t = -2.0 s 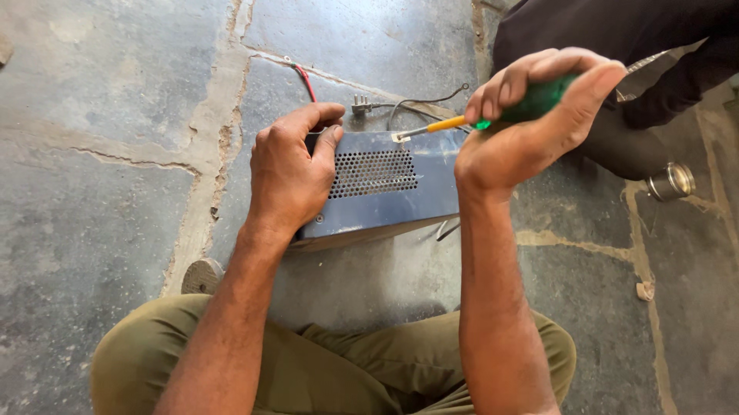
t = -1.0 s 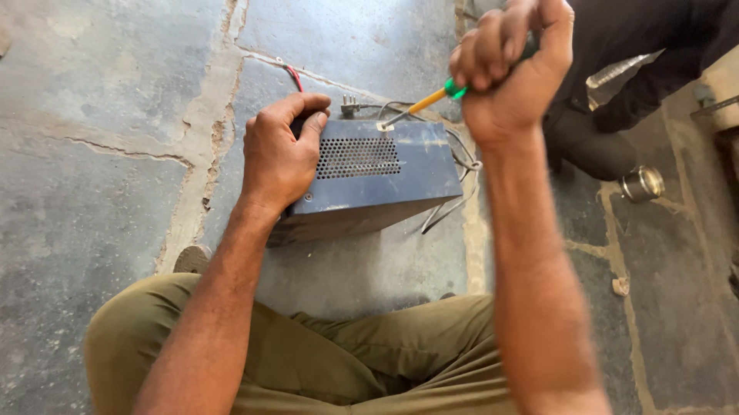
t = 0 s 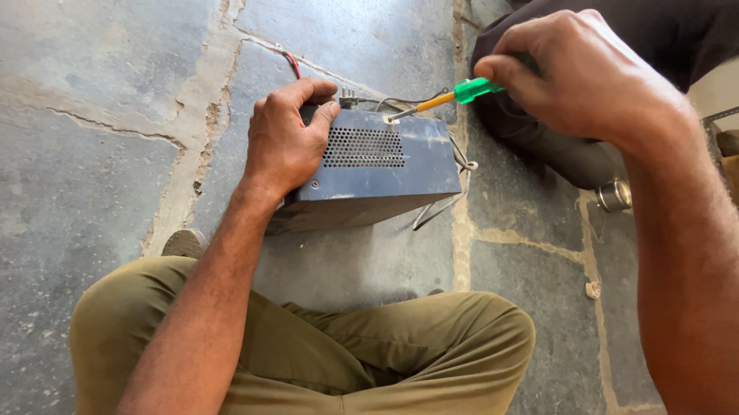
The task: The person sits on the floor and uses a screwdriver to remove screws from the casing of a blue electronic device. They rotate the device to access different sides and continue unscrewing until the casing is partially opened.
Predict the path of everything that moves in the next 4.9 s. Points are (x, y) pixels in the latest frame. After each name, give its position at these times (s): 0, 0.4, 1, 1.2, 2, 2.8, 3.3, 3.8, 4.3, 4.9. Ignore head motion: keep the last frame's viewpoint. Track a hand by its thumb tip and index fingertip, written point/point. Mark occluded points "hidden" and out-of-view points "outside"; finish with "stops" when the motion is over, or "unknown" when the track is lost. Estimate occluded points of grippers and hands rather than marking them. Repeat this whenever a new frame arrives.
green and yellow screwdriver: (465, 91) (463, 97) (468, 86) (459, 90) (460, 79) (449, 68) (463, 83) (464, 98) (526, 81) (464, 84)
left hand: (335, 104)/(332, 88) (332, 102)/(330, 85) (328, 101)/(326, 85) (327, 105)/(325, 87) (328, 103)/(325, 86) (326, 98)/(328, 85) (322, 95)/(327, 81) (398, 127)/(394, 117) (394, 102)/(380, 95) (217, 186)/(215, 179)
right hand: (485, 68)/(497, 68) (486, 57)/(498, 76) (576, 16)/(524, 36) outside/(511, 54) (562, 19)/(504, 18) (458, 59)/(458, 42) (473, 78)/(467, 57) (467, 94)/(481, 61) (553, 87)/(572, 69) (497, 76)/(547, 44)

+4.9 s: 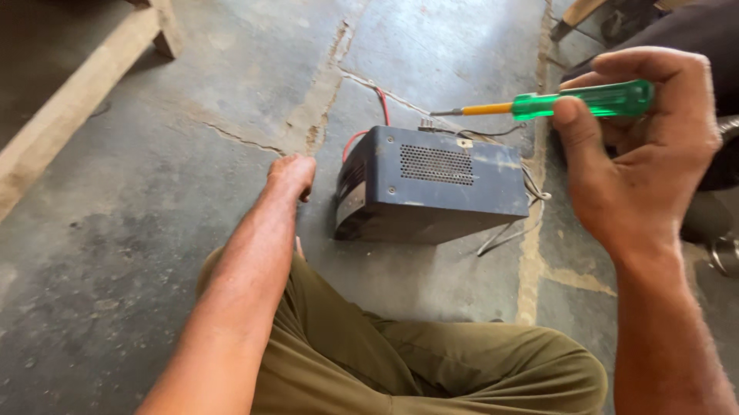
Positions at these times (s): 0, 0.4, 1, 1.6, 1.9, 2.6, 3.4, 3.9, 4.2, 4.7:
green and yellow screwdriver: (531, 107) (471, 111) (459, 102) (448, 91) (451, 93) (445, 95) (435, 101) (444, 91) (433, 92) (474, 82)
blue electronic device with cables: (430, 184) (430, 184) (434, 183) (430, 181) (426, 180) (425, 178) (437, 182) (414, 188) (407, 190) (423, 194)
left hand: (306, 194)/(305, 188) (340, 123)/(332, 123) (397, 132)/(406, 134) (392, 134)/(402, 134) (385, 131)/(397, 124) (396, 131)/(409, 120) (415, 139)/(403, 125) (383, 144)/(382, 130) (373, 146)/(374, 133) (384, 145)/(385, 131)
right hand: (563, 101)/(614, 73) (494, 90)/(526, 60) (471, 75)/(505, 51) (505, 37)/(489, 37) (524, 36)/(497, 46) (535, 17)/(490, 80) (461, 99)/(454, 100) (432, 52)/(460, 51) (438, 52)/(465, 52) (444, 90)/(460, 51)

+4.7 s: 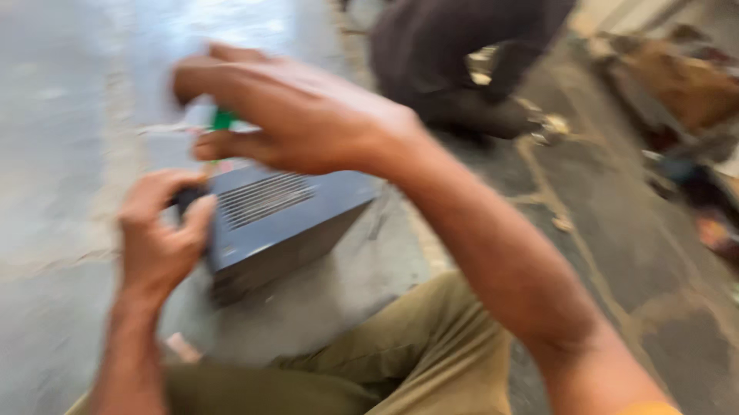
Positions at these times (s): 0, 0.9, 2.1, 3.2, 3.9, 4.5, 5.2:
green and yellow screwdriver: (223, 121) (267, 147) (425, 206) (302, 221) (284, 236) (301, 204) (284, 203)
blue electronic device with cables: (281, 221) (289, 210) (274, 207) (279, 205) (269, 211) (263, 211) (234, 218)
left hand: (205, 200)/(196, 186) (201, 195)/(204, 182) (169, 285)/(150, 276) (233, 208)/(216, 162) (236, 209)/(216, 162) (255, 231)/(181, 145) (259, 235)/(189, 146)
right hand: (193, 144)/(184, 98) (299, 144)/(300, 112) (455, 214)/(437, 222) (339, 217)/(354, 184) (322, 238)/(337, 201) (328, 185)/(346, 162) (301, 177)/(323, 135)

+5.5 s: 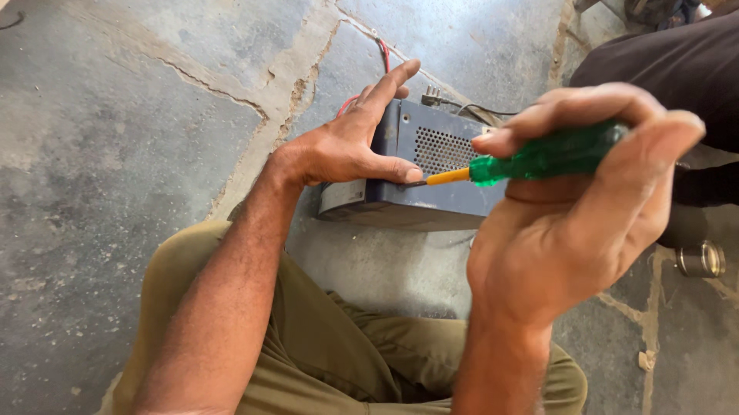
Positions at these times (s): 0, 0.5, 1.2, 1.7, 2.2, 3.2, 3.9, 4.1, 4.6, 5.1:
green and yellow screwdriver: (491, 171) (486, 167) (489, 183) (493, 185) (493, 173) (661, 199) (486, 233) (474, 253) (485, 246) (485, 246)
blue electronic device with cables: (430, 165) (435, 215) (435, 215) (435, 215) (435, 215) (435, 215) (435, 215) (533, 217) (525, 202) (435, 173)
left hand: (416, 187)/(409, 64) (431, 162)/(432, 52) (468, 206)/(463, 177) (461, 207)/(458, 170) (459, 201)/(463, 174) (321, 103)/(316, 95) (284, 159)/(273, 143) (341, 94)/(327, 100) (347, 217)/(327, 89) (327, 201)/(318, 85)
right hand: (595, 187)/(560, 170) (650, 88)/(549, 140) (523, 202)/(538, 177) (523, 225)/(519, 176) (519, 198)/(534, 126) (635, 226)/(632, 219) (481, 233)/(477, 236) (516, 222)/(507, 224) (466, 225)/(481, 212) (496, 224)/(462, 223)

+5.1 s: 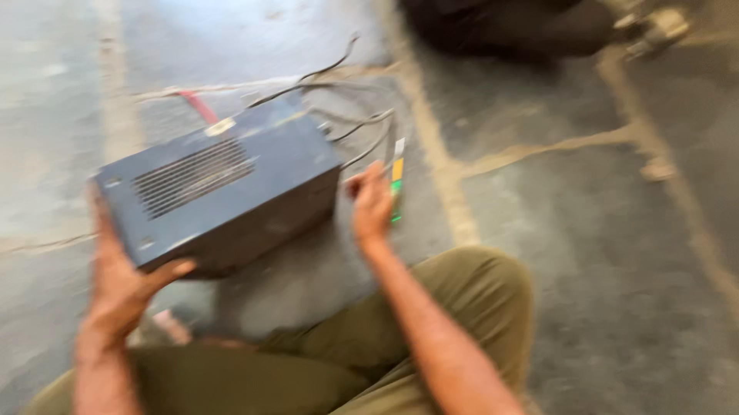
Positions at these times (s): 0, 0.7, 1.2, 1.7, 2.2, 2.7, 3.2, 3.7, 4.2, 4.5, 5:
green and yellow screwdriver: (397, 184) (397, 184) (385, 180) (439, 167) (308, 289) (314, 284) (294, 260) (314, 250) (342, 274) (326, 289) (341, 282)
blue electronic device with cables: (219, 187) (208, 151) (196, 155) (183, 161) (195, 153) stops
left hand: (192, 265)/(91, 186) (109, 176)/(105, 160) (119, 175)/(44, 191) (147, 154)/(72, 107) (243, 222)/(224, 188) (246, 221)/(224, 189) (246, 221)/(227, 189) (268, 240)/(288, 241) (272, 236)/(295, 221) (266, 225)/(290, 208) (276, 230)/(289, 219)
right hand: (377, 166)/(352, 186) (294, 223)/(302, 218) (380, 189)/(404, 182) (439, 167)/(441, 157) (306, 303)/(305, 260) (310, 298)/(302, 260) (310, 290)/(301, 261) (322, 272)/(315, 249) (352, 286)/(344, 260) (330, 294)/(308, 281) (344, 298)/(345, 262)

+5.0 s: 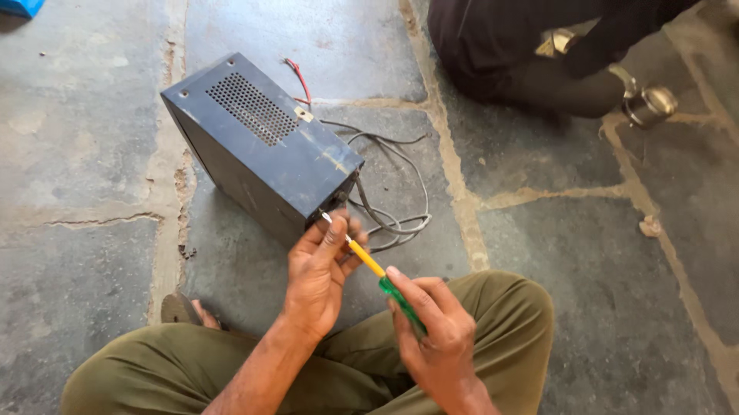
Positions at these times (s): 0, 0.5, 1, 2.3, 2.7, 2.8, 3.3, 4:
green and yellow screwdriver: (387, 284) (381, 289) (420, 292) (449, 205) (447, 202) (446, 208) (410, 230) (404, 240)
blue electronic device with cables: (263, 144) (263, 144) (263, 144) (263, 144) (263, 144) (263, 144) (263, 144) (271, 161)
left hand: (333, 226)/(344, 219) (327, 223)/(341, 210) (310, 227)/(327, 226) unknown
right hand: (397, 296)/(401, 262) (396, 295)/(391, 270) (431, 294)/(418, 275) (454, 210)/(441, 211) (447, 208)/(448, 195) (444, 215)/(451, 194) (412, 241)/(407, 217) (405, 250)/(404, 224)

